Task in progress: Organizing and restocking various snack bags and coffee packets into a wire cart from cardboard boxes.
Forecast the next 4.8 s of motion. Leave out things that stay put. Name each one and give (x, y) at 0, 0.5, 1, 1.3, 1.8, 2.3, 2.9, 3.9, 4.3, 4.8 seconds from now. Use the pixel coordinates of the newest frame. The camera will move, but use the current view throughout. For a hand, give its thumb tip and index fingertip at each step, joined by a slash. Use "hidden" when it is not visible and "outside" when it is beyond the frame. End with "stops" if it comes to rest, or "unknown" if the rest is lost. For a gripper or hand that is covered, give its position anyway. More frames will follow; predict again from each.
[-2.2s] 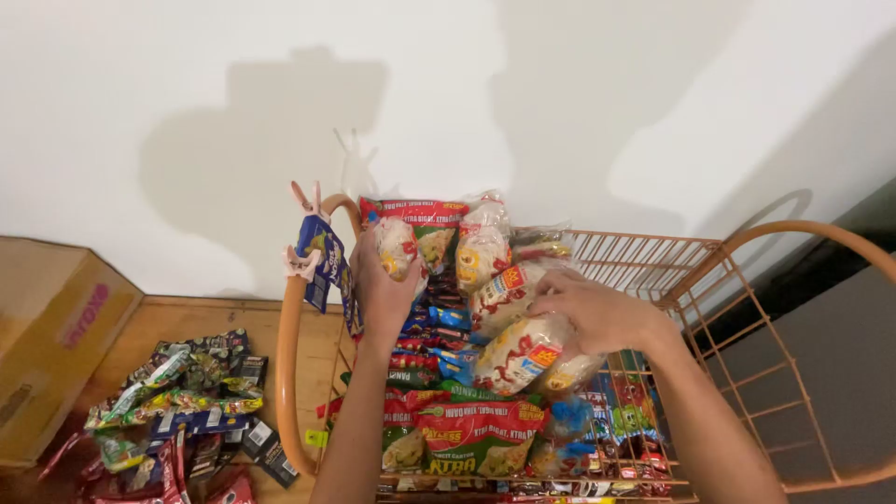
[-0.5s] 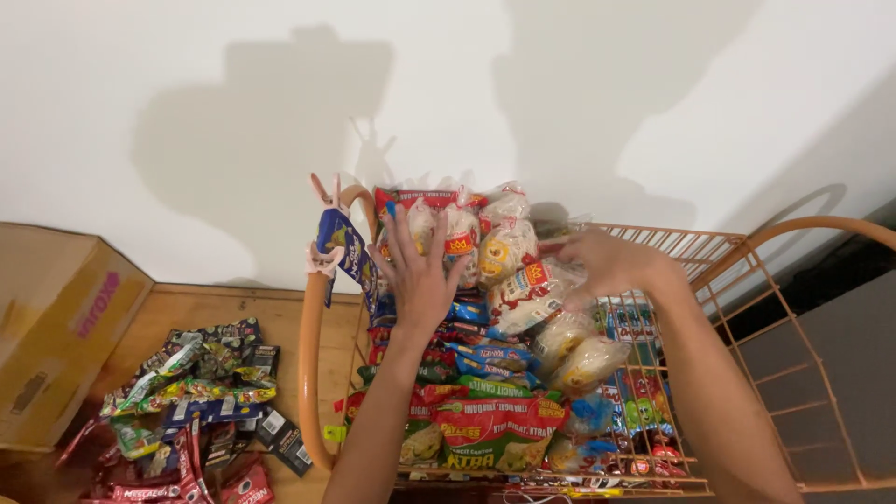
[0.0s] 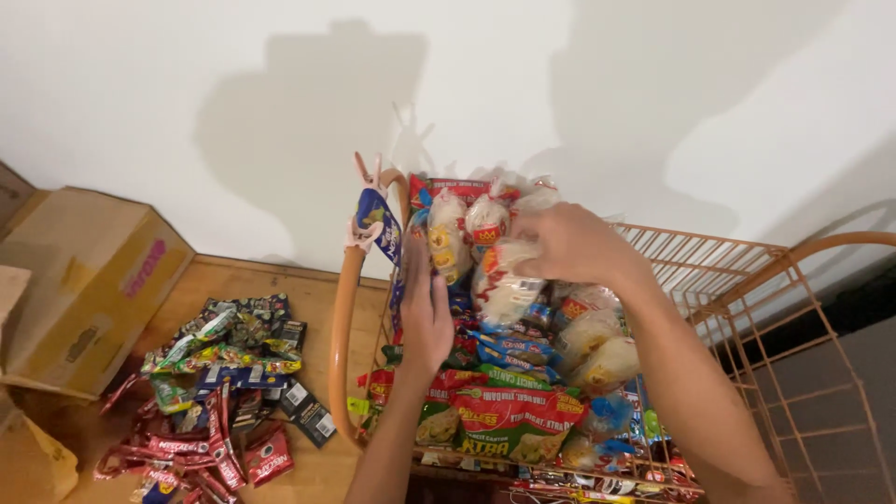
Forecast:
clear noodle bag with barcode: (507, 284) (427, 280) (436, 267) (431, 270) (421, 280) stops
left hand: (438, 277)/(420, 240) (463, 308)/(403, 263) (446, 307)/(416, 264) (448, 311)/(412, 262) (521, 338)/(475, 285) (663, 411)/(613, 335) (634, 381)/(608, 324) (640, 415)/(593, 355) outside/(492, 443) outside
right hand: (519, 273)/(518, 241) (415, 259)/(406, 232) (513, 216)/(510, 196) (649, 266)/(646, 255) (676, 360)/(644, 348) (648, 346)/(611, 317) (617, 342)/(596, 306) (674, 390)/(657, 329) outside/(601, 429) outside

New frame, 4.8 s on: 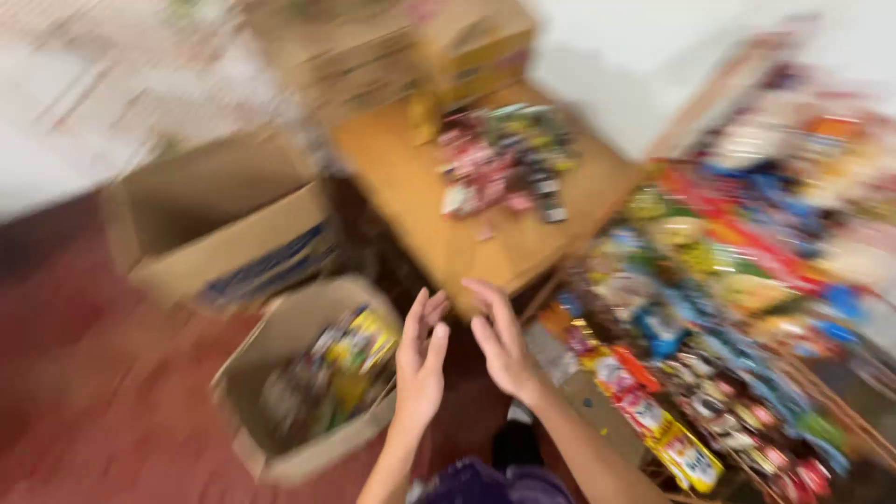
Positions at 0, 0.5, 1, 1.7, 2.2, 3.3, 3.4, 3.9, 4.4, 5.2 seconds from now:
blue-tied noodle bag: hidden hidden hidden hidden hidden (341, 418) (333, 416) (331, 426) (323, 376) (495, 360)
blue-tied noodle bag: hidden hidden hidden hidden hidden hidden hidden (325, 360) (339, 337) (551, 370)
left hand: (443, 330)/(424, 292) (291, 412)/(278, 391) (265, 390)/(255, 386) (338, 413)/(334, 417) (360, 398)/(360, 400) (325, 404)/(331, 416) (318, 400)/(325, 412) (314, 411)/(326, 426) (316, 354)/(313, 364) (502, 327)/(506, 333)
right hand: (475, 318)/(472, 283) (325, 393)/(319, 370) (339, 386)/(339, 376) (367, 394)/(372, 386) (363, 389)/(351, 382) (345, 399)/(346, 396) (343, 402)/(346, 395) (328, 338)/(327, 339) (366, 305)/(344, 309) (598, 352)/(572, 345)

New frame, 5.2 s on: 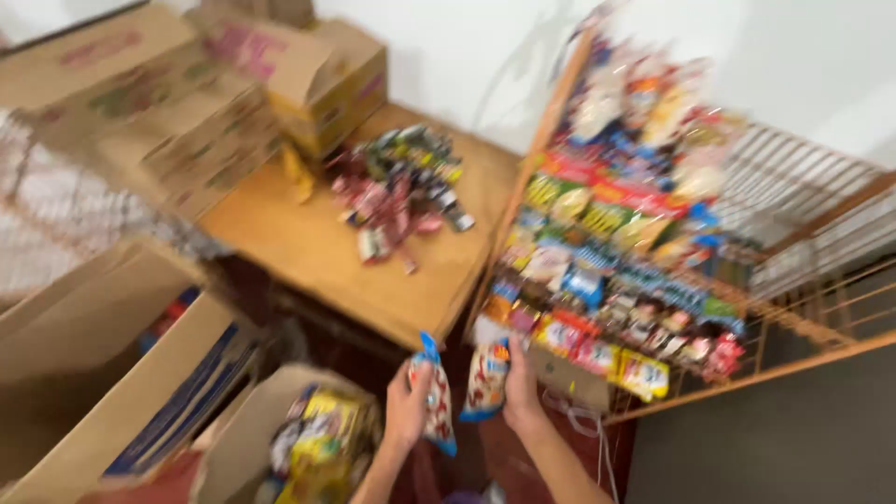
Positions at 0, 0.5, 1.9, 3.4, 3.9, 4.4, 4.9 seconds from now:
blue-tied noodle bag: (434, 398) (531, 313) (574, 130) (632, 113) (641, 98) stops
blue-tied noodle bag: (486, 378) (586, 311) (606, 109) (607, 97) (603, 95) (612, 82) (617, 85)
left hand: (426, 365)/(433, 367) (530, 294)/(525, 297) (570, 119)/(567, 125) (608, 130)/(615, 95) (609, 133)/(616, 93) (647, 144)/(650, 103) (644, 141)/(635, 94)
right hand: (516, 343)/(493, 347) (617, 284)/(593, 291) (601, 123)/(616, 112) (624, 134)/(647, 111) (622, 120)/(649, 106) (730, 178)/(716, 186) (703, 171)/(685, 169)

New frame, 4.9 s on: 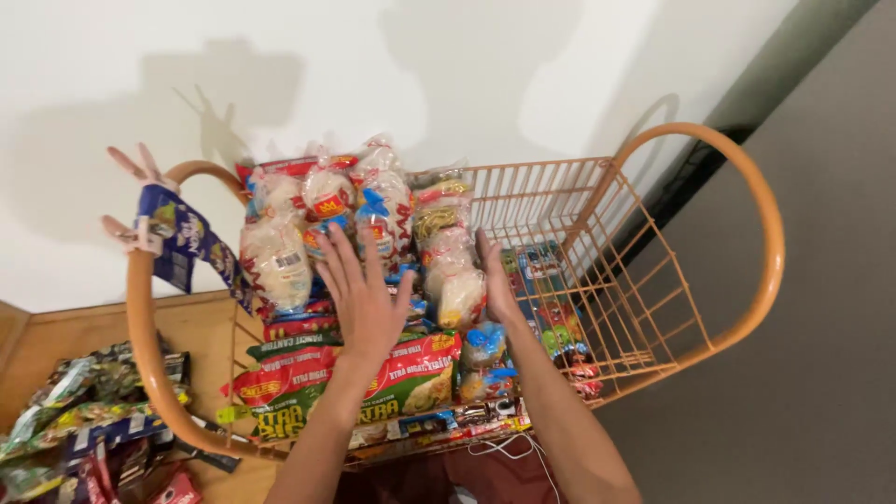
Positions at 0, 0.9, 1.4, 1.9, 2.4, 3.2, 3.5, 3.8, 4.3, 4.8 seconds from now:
blue-tied noodle bag: (374, 231) (377, 232) (355, 236) stops
blue-tied noodle bag: (326, 238) (331, 240) (314, 252) stops
left hand: (411, 272)/(362, 227) (385, 280)/(370, 238) (355, 320)/(331, 287) outside outside outside outside outside outside outside
right hand: (497, 242)/(478, 230) (515, 237)/(491, 226) (488, 250)/(449, 240) outside outside outside outside outside outside outside

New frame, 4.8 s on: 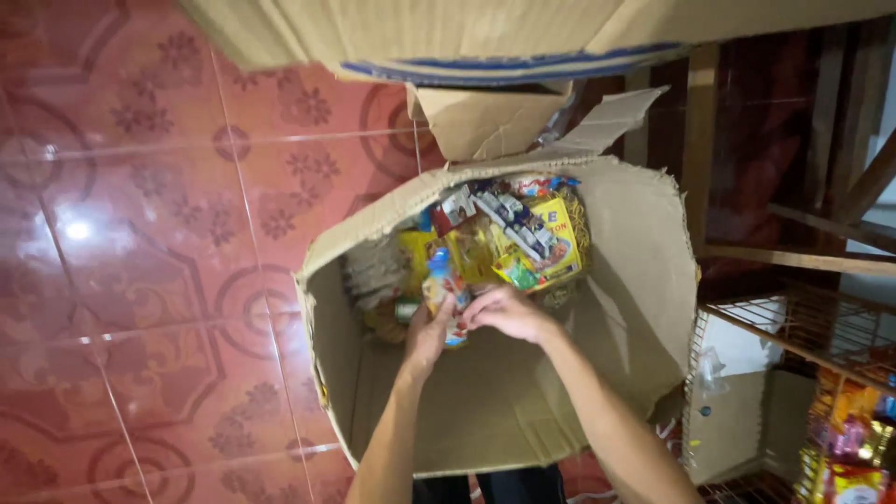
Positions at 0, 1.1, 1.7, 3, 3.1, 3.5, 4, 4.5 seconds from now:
blue-tied noodle bag: (445, 295) (448, 293) (441, 328) outside outside outside outside outside
blue-tied noodle bag: (543, 186) (507, 217) (525, 342) outside outside outside outside hidden
left hand: (449, 298)/(454, 300) (446, 289)/(453, 291) (452, 339)/(443, 315) outside outside outside outside outside
right hand: (475, 321)/(467, 319) (505, 234)/(517, 212) (538, 326)/(523, 294) outside outside outside outside unknown

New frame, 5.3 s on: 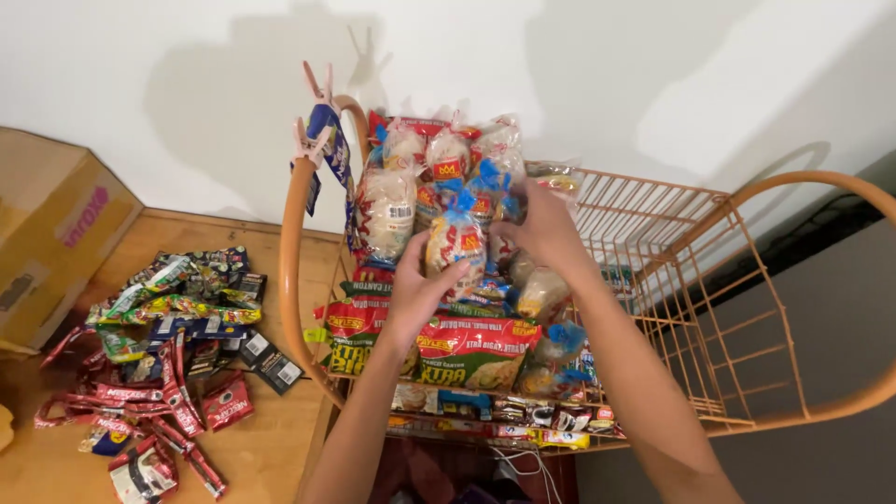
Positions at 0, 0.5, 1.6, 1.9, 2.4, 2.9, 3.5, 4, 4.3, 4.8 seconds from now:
blue-tied noodle bag: (456, 241) (432, 245) (401, 234) (399, 233) (394, 231) (394, 231) hidden hidden hidden hidden
blue-tied noodle bag: (510, 217) hidden (525, 242) (525, 242) (525, 242) (525, 242) hidden hidden hidden hidden
left hand: (466, 263)/(445, 230) (437, 260)/(406, 233) (402, 278)/(382, 240) (400, 278)/(379, 240) (415, 311)/(393, 270) (361, 475)/(316, 437) outside outside outside outside
right hand: (491, 230)/(514, 188) (485, 232)/(499, 206) (410, 254)/(427, 251) (414, 266)/(425, 263) (437, 286)/(439, 280) (385, 442)/(383, 432) outside outside outside outside

